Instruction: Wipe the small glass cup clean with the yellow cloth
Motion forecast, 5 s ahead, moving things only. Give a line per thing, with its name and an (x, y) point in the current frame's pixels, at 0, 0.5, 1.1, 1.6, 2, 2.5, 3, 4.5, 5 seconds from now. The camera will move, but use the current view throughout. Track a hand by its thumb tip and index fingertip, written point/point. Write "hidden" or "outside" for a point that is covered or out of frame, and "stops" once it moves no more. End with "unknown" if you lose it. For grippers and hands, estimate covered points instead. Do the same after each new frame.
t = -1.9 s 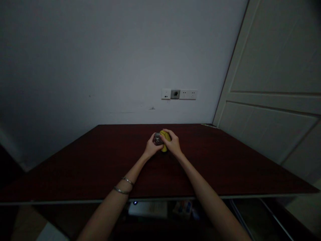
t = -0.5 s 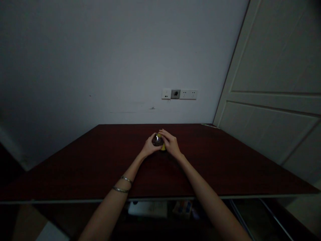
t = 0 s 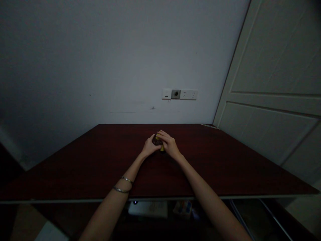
right hand: (162, 140)/(156, 136) (163, 138)/(158, 135) (162, 139)/(157, 136) (163, 138)/(158, 136) (165, 136)/(160, 134) (165, 136)/(160, 133) (166, 135)/(162, 132) (160, 140)/(164, 129) (160, 140)/(162, 131)

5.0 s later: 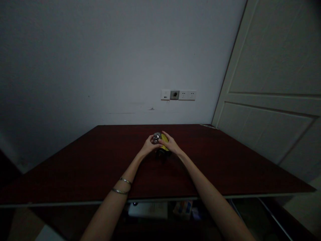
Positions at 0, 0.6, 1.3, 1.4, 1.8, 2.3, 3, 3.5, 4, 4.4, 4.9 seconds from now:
right hand: (159, 141)/(161, 131) (166, 132)/(165, 128) (160, 139)/(158, 133) (159, 140)/(157, 133) (163, 136)/(161, 131) (163, 136)/(161, 132) (163, 135)/(161, 133) (160, 140)/(156, 136) (159, 142)/(156, 139) (161, 138)/(159, 134) (163, 136)/(160, 134)

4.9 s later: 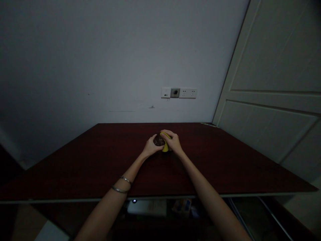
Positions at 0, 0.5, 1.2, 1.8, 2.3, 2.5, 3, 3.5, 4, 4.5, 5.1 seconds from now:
yellow cloth: (166, 143) (164, 143) (166, 142) (167, 144) (170, 140) (171, 141) (168, 151) (167, 150) (169, 151) (169, 151) (166, 143)
left hand: (163, 147)/(159, 135) (163, 146)/(159, 134) (163, 142)/(161, 137) (165, 146)/(163, 136) (164, 144)/(162, 135) (162, 141)/(160, 136) (161, 138)/(159, 137) (160, 138)/(160, 140) (162, 147)/(158, 130) (164, 147)/(160, 135) (165, 150)/(163, 140)
right hand: (162, 134)/(160, 132) (161, 136)/(159, 133) (164, 133)/(162, 130) (164, 135)/(162, 133) (171, 130)/(169, 129) (172, 130)/(170, 128) (159, 146)/(162, 129) (159, 144)/(162, 130) (160, 139)/(161, 134) (161, 141)/(161, 136) (161, 137)/(167, 133)

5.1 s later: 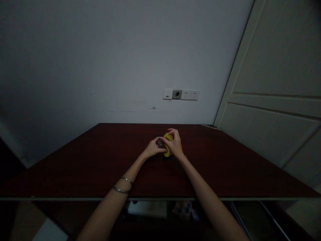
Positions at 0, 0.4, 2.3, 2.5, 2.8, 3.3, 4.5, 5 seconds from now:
yellow cloth: (168, 144) (166, 142) (162, 138) (164, 141) (160, 140) (162, 139) (165, 142) (165, 141)
left hand: (166, 151)/(165, 141) (166, 148)/(162, 137) (163, 147)/(158, 134) (164, 148)/(159, 135) (163, 148)/(161, 138) (165, 148)/(161, 135) (165, 144)/(162, 137) (166, 148)/(162, 136)
right hand: (163, 138)/(169, 134) (162, 138)/(163, 135) (161, 140)/(158, 135) (162, 139)/(159, 134) (161, 144)/(155, 141) (163, 141)/(158, 137) stops

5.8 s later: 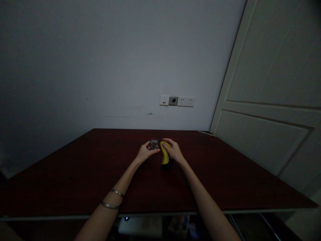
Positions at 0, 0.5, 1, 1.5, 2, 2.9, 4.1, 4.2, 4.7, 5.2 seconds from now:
yellow cloth: (165, 154) (162, 159) (163, 160) (166, 161) (166, 155) (163, 148) (161, 147) (163, 149) (158, 145) (157, 146)
left hand: (159, 150)/(156, 144) (159, 150)/(158, 146) (159, 156)/(159, 147) (161, 159)/(159, 144) (161, 156)/(157, 142) (162, 156)/(157, 141) (161, 157)/(156, 142) (161, 157)/(156, 142) (160, 156)/(154, 141) (159, 155)/(153, 141)
right hand: (163, 144)/(162, 140) (157, 159)/(157, 140) (157, 154)/(158, 143) (157, 149)/(157, 149) (163, 142)/(166, 138) (161, 144)/(159, 139) (159, 145)/(156, 142) (160, 143)/(158, 141) (156, 148)/(153, 145) (155, 149)/(152, 145)

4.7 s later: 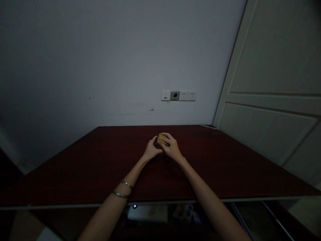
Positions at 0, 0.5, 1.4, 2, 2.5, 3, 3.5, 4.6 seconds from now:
left hand: (164, 150)/(158, 136) (163, 150)/(156, 136) (164, 147)/(158, 135) (163, 142)/(160, 133) (163, 142)/(159, 134) (165, 146)/(161, 136) stops
right hand: (160, 143)/(157, 139) (159, 143)/(156, 140) (160, 136)/(157, 133) (163, 135)/(161, 131) (162, 136)/(160, 132) (164, 136)/(162, 132) (163, 137)/(161, 133) (162, 139)/(160, 134)

